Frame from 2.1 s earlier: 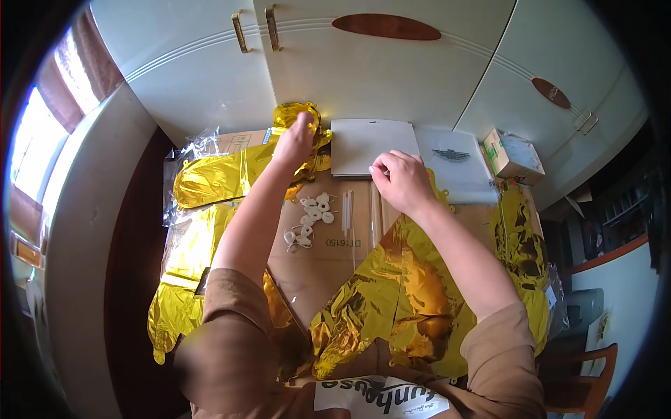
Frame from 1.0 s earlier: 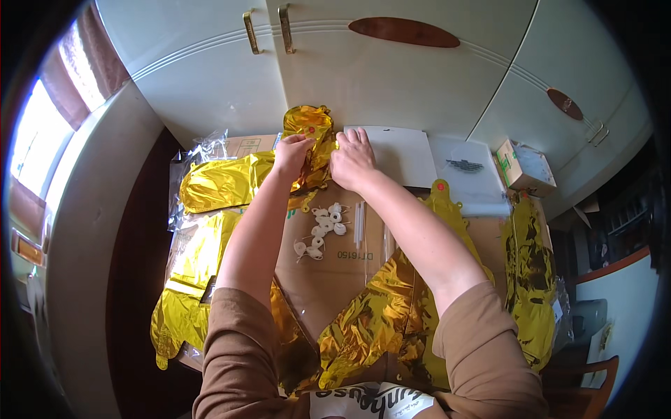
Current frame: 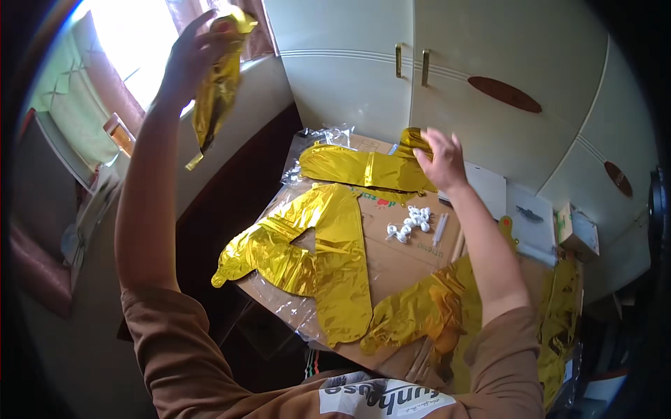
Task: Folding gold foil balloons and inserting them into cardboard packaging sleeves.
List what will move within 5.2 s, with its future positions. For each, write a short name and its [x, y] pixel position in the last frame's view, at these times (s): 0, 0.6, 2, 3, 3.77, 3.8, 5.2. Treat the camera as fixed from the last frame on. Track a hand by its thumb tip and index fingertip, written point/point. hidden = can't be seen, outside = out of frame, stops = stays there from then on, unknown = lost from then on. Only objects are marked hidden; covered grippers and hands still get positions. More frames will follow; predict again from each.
gold foil L-shaped balloon: [220, 84] [552, 305] [496, 314] [479, 323] [477, 323] [476, 323] [472, 332]
left hand: [216, 41]/[208, 19] [551, 225]/[569, 162] [493, 247]/[508, 221] [454, 308]/[465, 289] [453, 306]/[463, 285] [453, 306]/[463, 285] [452, 314]/[466, 299]
right hand: [414, 154]/[422, 132] [555, 232]/[547, 211] [489, 377]/[491, 369] [466, 381]/[469, 374] [468, 382]/[471, 372] [468, 382]/[471, 372] [478, 403]/[477, 406]

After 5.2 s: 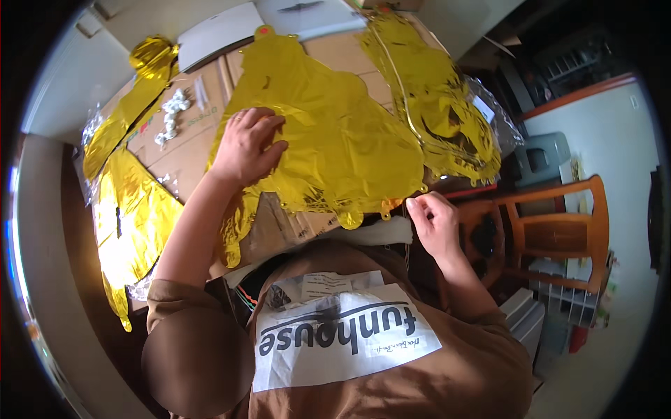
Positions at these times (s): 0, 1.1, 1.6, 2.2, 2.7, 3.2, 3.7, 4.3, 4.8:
gold foil L-shaped balloon: [315, 141] [308, 138] [309, 140] [308, 139] [309, 138] [292, 111] [293, 113] [299, 108] [295, 113]
stack of gold foil letter balloons: [299, 147] [299, 147] [299, 147] [299, 147] [299, 147] [299, 147] [299, 147] [308, 110] [288, 114]
right hand: [403, 205]/[407, 209] [368, 170]/[366, 156] [343, 171]/[336, 150] [346, 167]/[340, 144] [347, 170]/[340, 146] [344, 171]/[340, 147] [369, 222]/[359, 198] [353, 85]/[368, 79] [350, 82]/[362, 78]

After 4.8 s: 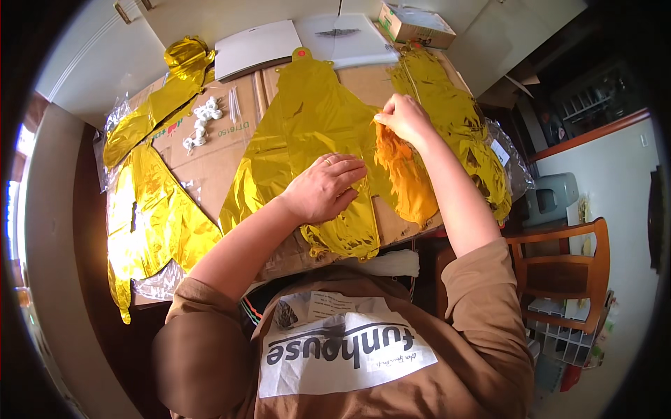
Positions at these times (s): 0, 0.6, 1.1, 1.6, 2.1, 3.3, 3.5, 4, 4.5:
gold foil L-shaped balloon: [323, 141] [314, 141] [316, 139] [332, 161] stops
stack of gold foil letter balloons: [320, 145] [306, 143] [310, 139] [329, 153] [324, 153] [333, 152] [332, 152] [333, 154] [326, 155]
left hand: [351, 193]/[363, 170] [352, 193]/[363, 170] [351, 193]/[363, 169] [318, 157]/[323, 138] [303, 162]/[303, 134] [336, 120]/[347, 106] stops
right hand: [377, 115]/[388, 112] [357, 115]/[350, 100] [354, 138]/[344, 121] [349, 140]/[344, 122] [352, 140]/[345, 122] [366, 141]/[352, 128] [374, 158]/[356, 148] [370, 161]/[359, 141] [362, 173]/[357, 152]

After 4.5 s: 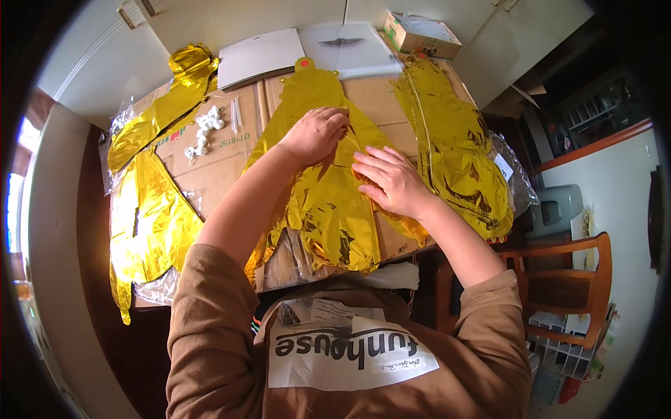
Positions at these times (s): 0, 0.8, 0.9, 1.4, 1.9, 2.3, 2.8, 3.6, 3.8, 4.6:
gold foil L-shaped balloon: [330, 178] [332, 179] [332, 177] [323, 167] [317, 172] [314, 175] [315, 176] [318, 171] [322, 170] [334, 188]
stack of gold foil letter balloons: [323, 173] [327, 176] [326, 174] [312, 171] [307, 179] [304, 182] [306, 184] [308, 172] [312, 170] [327, 172]
left hand: [340, 130]/[346, 121] [341, 132]/[347, 123] [341, 132]/[346, 123] [271, 147]/[272, 134] [266, 184]/[266, 167] [276, 190]/[276, 167] [276, 190]/[275, 165] [336, 201]/[336, 163] [334, 205]/[332, 168] [335, 206]/[330, 167]
right hand: [362, 188]/[358, 166] [364, 181]/[361, 164] [364, 181]/[361, 165] [364, 180]/[360, 162] [362, 180]/[356, 162] [360, 180]/[353, 161] [357, 180]/[351, 161] [354, 181]/[349, 163] [353, 183]/[347, 163] [400, 191]/[410, 187]

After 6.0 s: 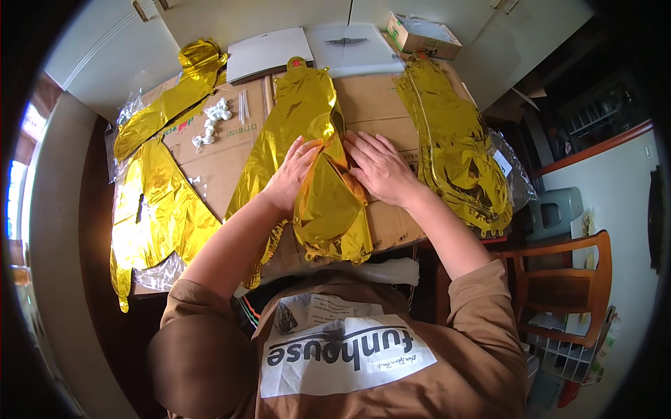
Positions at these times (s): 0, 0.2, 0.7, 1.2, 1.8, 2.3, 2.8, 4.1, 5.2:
stack of gold foil letter balloons: [309, 157] [312, 157] [310, 181] [311, 166] [313, 173] [307, 174] [295, 176] [319, 168] [321, 167]
left hand: [327, 196]/[337, 155] [322, 193]/[334, 154] [338, 146]/[346, 131] [337, 125]/[341, 105] [339, 124]/[340, 104] [340, 123]/[342, 98] [238, 235]/[216, 232] [290, 166]/[289, 137] [300, 177]/[290, 130]
right hand: [354, 169]/[348, 142] [352, 173]/[347, 146] [350, 176]/[346, 147] [350, 179]/[347, 149] [377, 243]/[368, 216] [343, 175]/[339, 162] [343, 171]/[335, 158] [346, 173]/[336, 160] [300, 231]/[295, 212]

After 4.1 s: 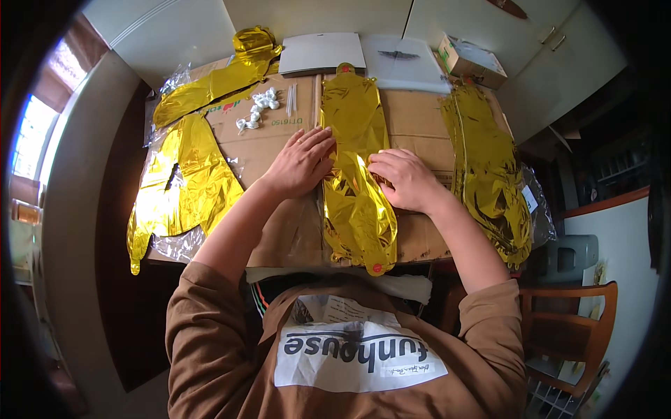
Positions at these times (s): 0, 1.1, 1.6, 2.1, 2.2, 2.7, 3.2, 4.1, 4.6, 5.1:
gold foil L-shaped balloon: [356, 162] [359, 167] [359, 167] [359, 165] [358, 164] [358, 166] [369, 172] [371, 192] [367, 171] [367, 171]
stack of gold foil letter balloons: [356, 173] [360, 172] [359, 172] [360, 169] [359, 169] [358, 171] [369, 177] [371, 196] [367, 173] [367, 173]
printed FALL cardboard packaging card: [322, 52] [322, 52] [322, 52] [322, 52] [322, 52] [322, 52] [322, 52] [322, 52] [320, 54] [349, 20]
left hand: [328, 165]/[332, 138] [336, 178]/[335, 131] [333, 163]/[336, 129] [332, 163]/[337, 130] [332, 164]/[337, 130] [331, 134]/[336, 110] [342, 138]/[347, 111] [346, 143]/[348, 114] [325, 119]/[330, 109] [286, 99]/[286, 88]
right hand: [381, 183]/[374, 168] [327, 229]/[326, 210] [334, 233]/[330, 213] [338, 224]/[328, 207] [339, 223]/[328, 207] [341, 226]/[328, 208] [349, 234]/[337, 217] [347, 164]/[338, 149] [330, 74]/[330, 68] [375, 40]/[376, 45]

